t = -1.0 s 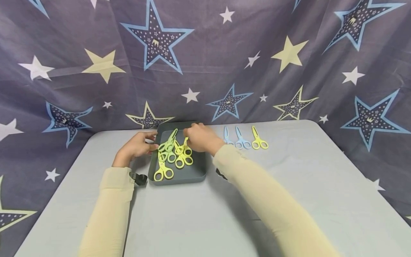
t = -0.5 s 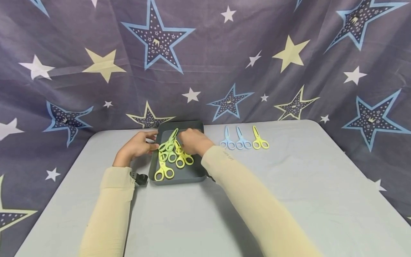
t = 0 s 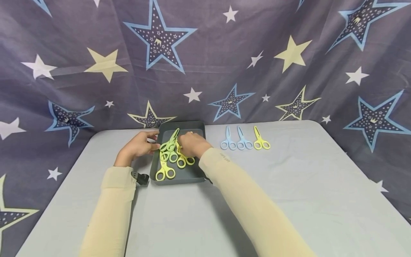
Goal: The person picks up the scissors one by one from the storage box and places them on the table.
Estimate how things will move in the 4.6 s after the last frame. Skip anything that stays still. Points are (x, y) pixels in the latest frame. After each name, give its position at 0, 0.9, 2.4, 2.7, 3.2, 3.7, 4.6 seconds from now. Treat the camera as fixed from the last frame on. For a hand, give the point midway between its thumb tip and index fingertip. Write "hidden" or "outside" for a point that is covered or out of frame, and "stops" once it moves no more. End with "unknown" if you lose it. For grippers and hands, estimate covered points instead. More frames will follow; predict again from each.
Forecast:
yellow scissors: (180, 150) (182, 145) (181, 145) (182, 145) (186, 144) (193, 137) (221, 133)
right hand: (177, 148) (181, 152) (183, 153) (184, 153) (184, 150) (189, 143) (215, 140)

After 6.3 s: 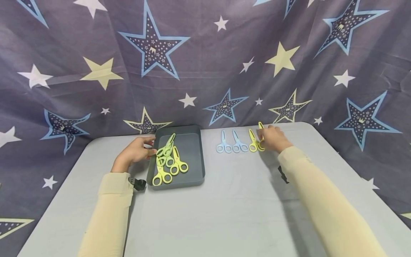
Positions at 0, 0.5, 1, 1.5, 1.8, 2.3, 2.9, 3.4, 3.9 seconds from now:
yellow scissors: (263, 134) (267, 139) (268, 140) stops
right hand: (256, 143) (261, 143) (263, 145) (262, 146) (262, 145) (253, 138) (226, 135) (206, 141) (190, 149)

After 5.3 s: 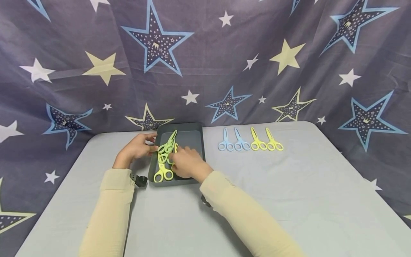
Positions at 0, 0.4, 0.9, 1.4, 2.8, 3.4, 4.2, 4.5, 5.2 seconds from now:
right hand: (168, 164) (167, 164) (169, 164) (170, 160) (173, 164) stops

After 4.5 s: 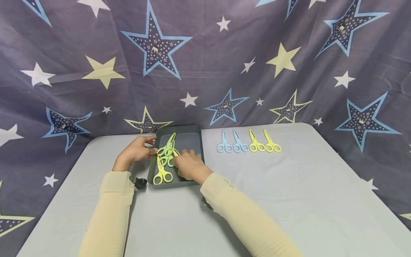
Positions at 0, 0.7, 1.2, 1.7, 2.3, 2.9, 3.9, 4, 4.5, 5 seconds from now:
yellow scissors: (179, 158) (182, 158) (185, 153) (197, 146) (218, 150) (228, 160) (229, 165) (229, 165) stops
right hand: (174, 169) (176, 167) (176, 160) (190, 156) (210, 158) (218, 165) (220, 172) (220, 171) (221, 171) (219, 167)

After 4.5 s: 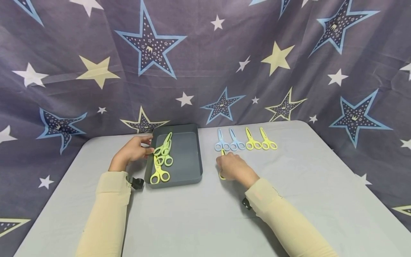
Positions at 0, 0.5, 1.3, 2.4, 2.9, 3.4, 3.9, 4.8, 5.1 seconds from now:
right hand: (218, 170) (216, 165) (187, 158) (152, 166) (152, 172) (153, 177) (156, 175) stops

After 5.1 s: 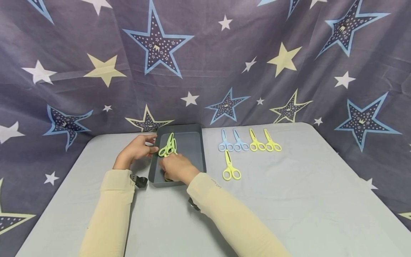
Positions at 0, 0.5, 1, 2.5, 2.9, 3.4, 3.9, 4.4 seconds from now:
yellow scissors: (166, 168) (169, 168) (172, 167) (180, 162) (184, 159) (191, 153) (208, 144) (225, 140)
light green scissors: (174, 149) (175, 149) (177, 148) (179, 146) (179, 146) (183, 150) stops
right hand: (162, 173) (164, 171) (167, 171) (175, 168) (180, 165) (186, 161) (202, 153) (216, 150)

